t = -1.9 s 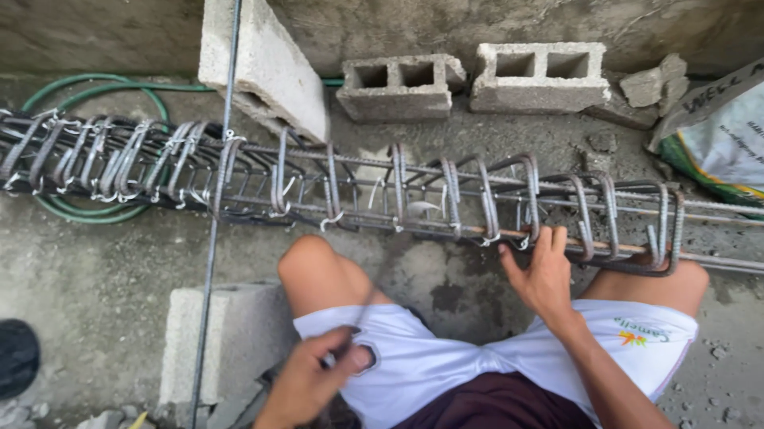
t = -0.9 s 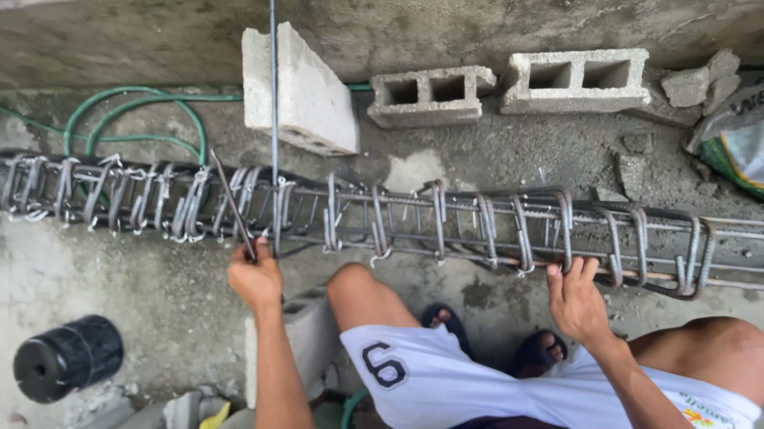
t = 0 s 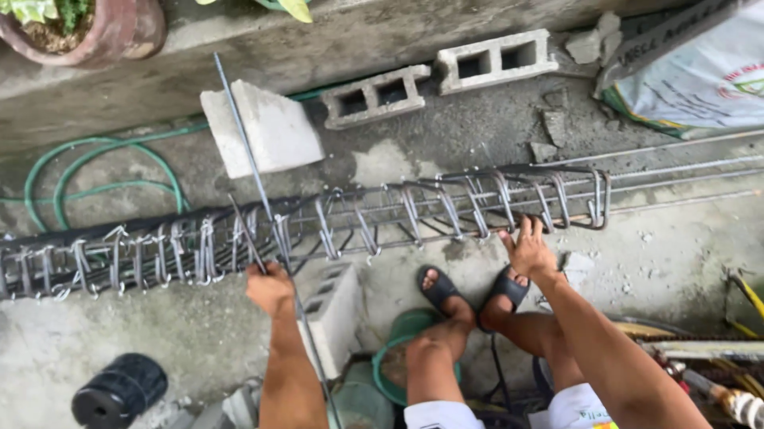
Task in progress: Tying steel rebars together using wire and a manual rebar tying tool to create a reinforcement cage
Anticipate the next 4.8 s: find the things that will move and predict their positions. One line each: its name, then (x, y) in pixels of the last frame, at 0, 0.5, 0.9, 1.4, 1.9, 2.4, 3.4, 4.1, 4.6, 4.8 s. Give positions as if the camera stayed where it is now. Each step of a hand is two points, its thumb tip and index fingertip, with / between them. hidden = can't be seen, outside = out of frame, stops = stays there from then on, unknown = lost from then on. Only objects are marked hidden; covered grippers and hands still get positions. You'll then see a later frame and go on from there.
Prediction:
metal rebar tying hook: (251, 241) (267, 271) (487, 338) (601, 379) (624, 399) (561, 424) outside (572, 396) (609, 379) (674, 405)
short folded tie wire: hidden hidden hidden (598, 321) (605, 370) (544, 396) outside (616, 414) (620, 385) (659, 393)
left hand: (269, 265)/(264, 268) (278, 289)/(270, 288) (477, 371)/(468, 356) (617, 403)/(591, 371) outside/(603, 412) outside outside outside (639, 422)/(615, 414) outside/(644, 422)
right hand: (504, 236)/(522, 222) (476, 332)/(482, 305) (465, 373)/(459, 334) (629, 311)/(592, 326) (627, 317)/(600, 336) (567, 334)/(542, 360) (521, 394)/(500, 376) (615, 373)/(604, 370) (634, 343)/(629, 330) (665, 345)/(658, 343)

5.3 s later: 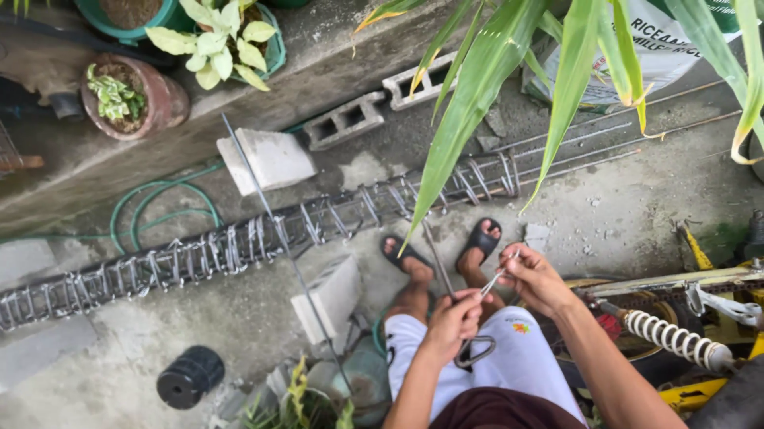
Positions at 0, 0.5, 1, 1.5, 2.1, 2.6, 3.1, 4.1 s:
metal rebar tying hook: (448, 290) (426, 282) (326, 286) (289, 270) (296, 251) (279, 257) (245, 279) (259, 253)
short folded tie wire: (497, 278) (452, 279) (340, 281) (303, 266) (305, 231) (324, 221) (319, 224) (311, 234)
left hand: (477, 297)/(488, 299) (439, 304)/(450, 306) (334, 304)/(345, 308) (302, 289)/(313, 295) (306, 264)/(317, 268) (293, 266)/(297, 264) (255, 296)/(256, 285) (260, 272)/(267, 268)
right hand: (509, 262)/(505, 251) (455, 263)/(455, 259) (335, 264)/(339, 260) (300, 256)/(303, 246) (303, 244)/(305, 231) (327, 233)/(326, 233) (324, 234)/(326, 234) (317, 230)/(319, 235)

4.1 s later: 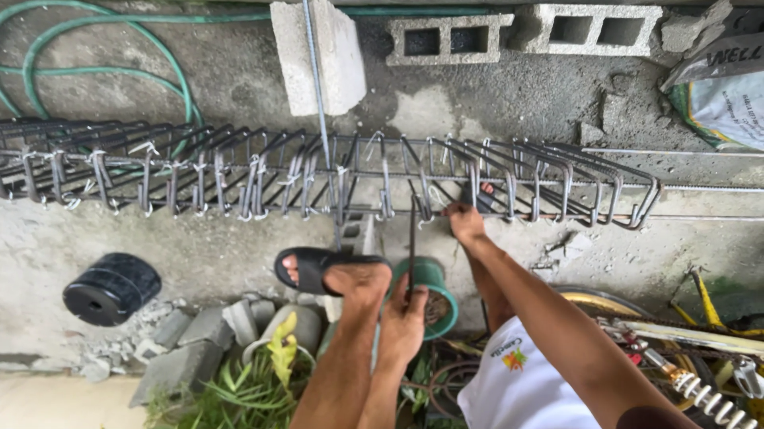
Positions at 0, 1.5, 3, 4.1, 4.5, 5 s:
metal rebar tying hook: (412, 253) (444, 258) (488, 250) (500, 298) (532, 306) (572, 317)
short folded tie wire: (437, 207) hidden (512, 253) hidden hidden (659, 334)
left hand: (422, 295)/(418, 278) (447, 310)/(437, 277) (503, 286)/(476, 277) (507, 328)/(479, 317) (518, 336)/(498, 328) (577, 342)/(568, 338)
right hand: (452, 209)/(445, 212) (489, 179)/(477, 155) (505, 275)/(500, 266) (646, 341)/(634, 331) (650, 364)/(647, 353) (647, 341)/(638, 333)

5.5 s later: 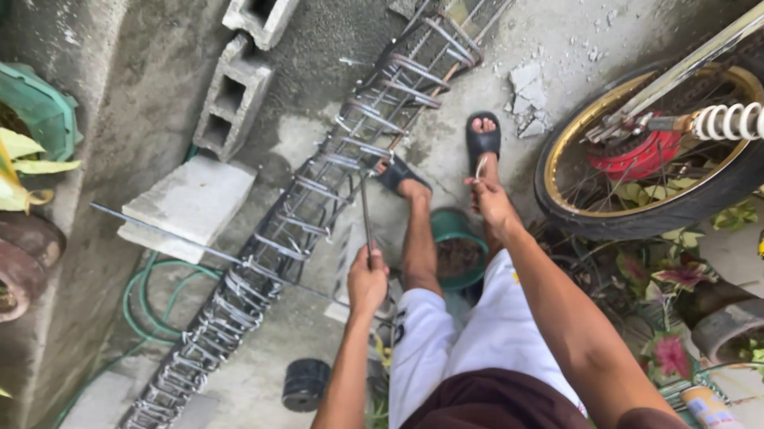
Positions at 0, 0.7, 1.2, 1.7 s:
short folded tie wire: (479, 170) (432, 135) (430, 142) (424, 156)
left hand: (376, 252)/(378, 248) (365, 252)/(359, 241) stops
right hand: (476, 179)/(467, 183) (430, 148)/(421, 153) (429, 153)/(422, 157) (431, 166)/(425, 168)

